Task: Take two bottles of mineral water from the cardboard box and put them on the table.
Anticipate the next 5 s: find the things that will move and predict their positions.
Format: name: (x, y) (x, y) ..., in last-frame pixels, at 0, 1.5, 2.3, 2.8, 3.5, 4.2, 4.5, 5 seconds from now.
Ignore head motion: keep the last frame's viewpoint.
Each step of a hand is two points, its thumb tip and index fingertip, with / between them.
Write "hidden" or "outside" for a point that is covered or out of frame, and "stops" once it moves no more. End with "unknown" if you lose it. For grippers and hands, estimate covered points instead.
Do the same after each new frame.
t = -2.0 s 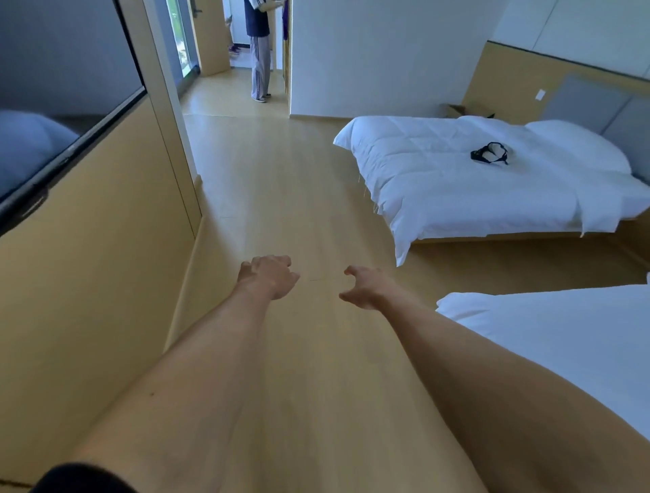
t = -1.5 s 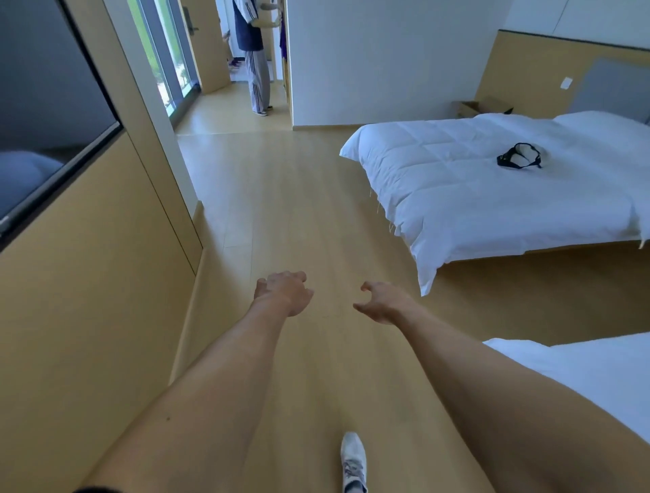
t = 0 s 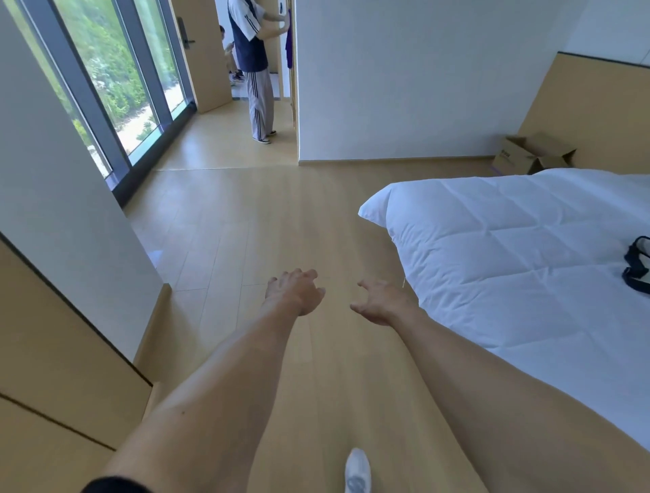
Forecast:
left hand: (323, 286)/(315, 273) (319, 137)/(318, 135) (320, 109)/(319, 108) (345, 101)/(347, 101) (383, 92)/(387, 93) (424, 89)/(427, 90) (438, 90)/(440, 91) (459, 85)/(461, 87)
right hand: (351, 301)/(360, 280) (333, 143)/(337, 141) (332, 118)/(338, 119) (353, 108)/(358, 109) (387, 100)/(394, 102) (425, 99)/(432, 102) (440, 98)/(448, 101) (462, 91)/(469, 94)

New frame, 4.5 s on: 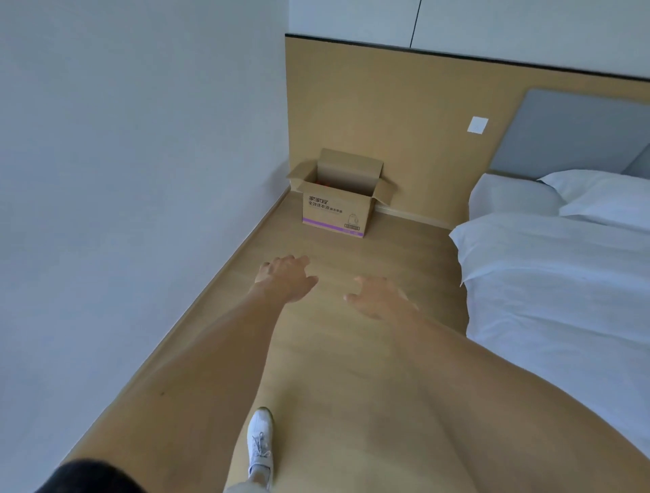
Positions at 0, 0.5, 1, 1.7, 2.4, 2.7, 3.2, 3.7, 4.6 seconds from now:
green-label water bottle: hidden hidden hidden hidden (333, 200) (333, 200) (333, 200) (336, 218) (334, 213)
left hand: (314, 274)/(306, 260) (289, 186)/(288, 184) (311, 157)/(310, 156) (336, 129)/(334, 130) (341, 131)/(341, 132) (339, 147)/(338, 149) (336, 187)/(338, 187) (331, 216)/(335, 217) (334, 215)/(331, 213)
right hand: (345, 294)/(358, 280) (317, 205)/(329, 200) (334, 168)/(342, 171) (358, 137)/(364, 141) (356, 134)/(361, 140) (352, 152)/(357, 157) (353, 185)/(358, 189) (351, 205)/(353, 207) (347, 217)/(353, 221)

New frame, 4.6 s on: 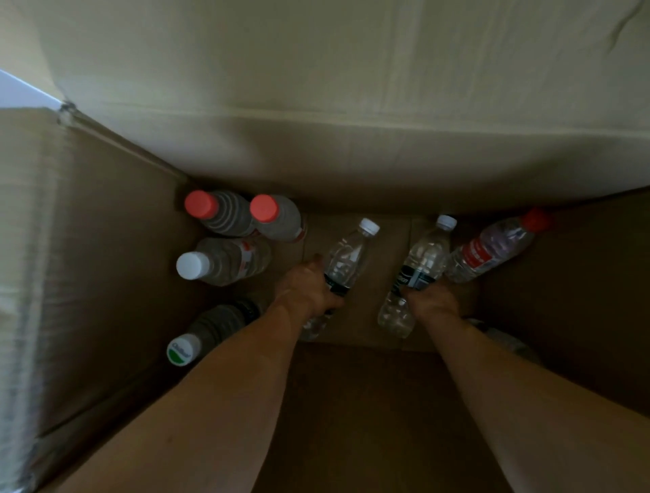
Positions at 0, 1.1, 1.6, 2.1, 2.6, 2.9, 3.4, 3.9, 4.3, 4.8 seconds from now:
green-label water bottle: (416, 278) outside hidden hidden hidden hidden hidden hidden hidden hidden

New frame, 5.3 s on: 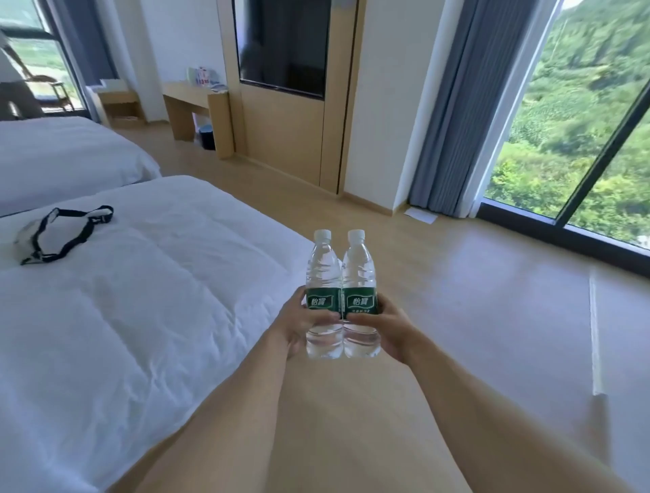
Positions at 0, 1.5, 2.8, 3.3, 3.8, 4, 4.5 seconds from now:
green-label water bottle: (323, 296) (426, 178) (361, 144) (337, 128) (304, 121) (292, 118) (270, 115)
green-label water bottle: (359, 296) (442, 187) (371, 146) (346, 130) (313, 121) (300, 118) (277, 116)
left hand: (337, 326)/(324, 296) (437, 186)/(427, 180) (369, 148)/(359, 144) (344, 132)/(336, 129) (311, 124)/(303, 122) (299, 121)/(290, 118) (275, 118)/(268, 114)
right hand: (347, 324)/(350, 302) (436, 196)/(437, 191) (370, 151)/(368, 149) (348, 135)/(344, 132) (314, 127)/(311, 123) (302, 123)/(298, 120) (279, 120)/(275, 117)

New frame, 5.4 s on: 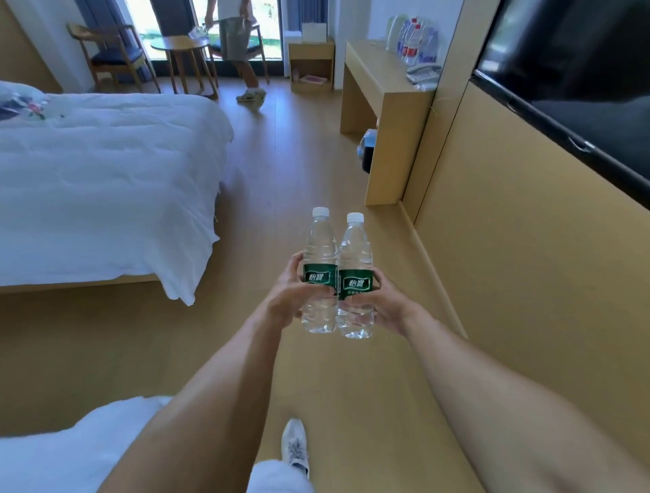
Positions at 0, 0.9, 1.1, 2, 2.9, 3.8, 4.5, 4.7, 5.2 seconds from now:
green-label water bottle: (320, 272) (292, 153) (290, 131) (285, 88) (303, 61) (336, 49) (376, 49) (387, 48) (405, 49)
green-label water bottle: (355, 278) (314, 150) (312, 128) (300, 85) (315, 60) (344, 47) (381, 47) (392, 46) (408, 47)
left hand: (335, 298)/(314, 254) (296, 158)/(288, 139) (297, 133)/(288, 117) (287, 88)/(283, 77) (305, 59)/(302, 51) (334, 46)/(337, 43) (369, 48)/(378, 44) (380, 47)/(386, 45) (394, 51)/(405, 44)
right hand: (345, 312)/(351, 274) (307, 165)/(313, 151) (307, 140)/(310, 130) (294, 91)/(299, 87) (310, 65)/(314, 62) (336, 50)/(345, 48) (371, 50)/(382, 48) (382, 51)/(392, 47) (397, 54)/(409, 46)

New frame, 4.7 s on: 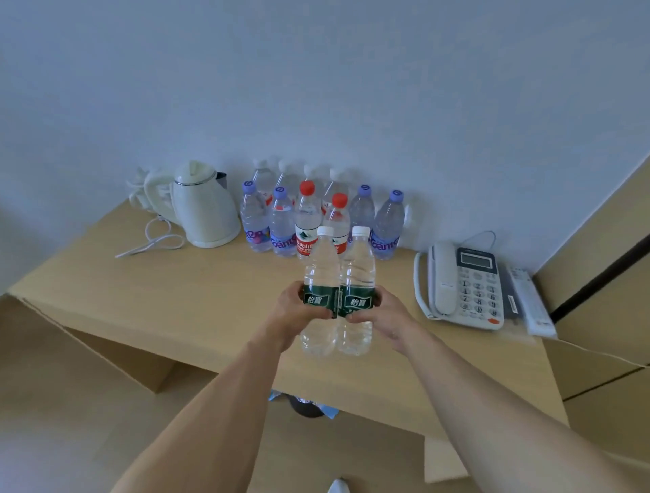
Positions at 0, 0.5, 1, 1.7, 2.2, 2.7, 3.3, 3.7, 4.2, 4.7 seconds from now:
green-label water bottle: (321, 293) (359, 263) (360, 263) (360, 261) (361, 237) stops
green-label water bottle: (356, 293) (393, 264) (392, 269) (391, 267) (392, 267) (395, 244) (391, 235) stops
left hand: (330, 320)/(318, 293) (360, 292)/(359, 255) (369, 285)/(357, 248) (366, 250)/(367, 216) (366, 220)/(368, 195) (370, 218)/(370, 192) (370, 211)/(369, 185) (339, 195)/(340, 191) (357, 210)/(357, 184) (372, 210)/(371, 192)
right hand: (347, 324)/(353, 293) (374, 294)/(394, 261) (373, 297)/(395, 267) (381, 267)/(399, 241) (385, 267)/(403, 244) (390, 242)/(407, 223) (387, 234)/(403, 216) stops

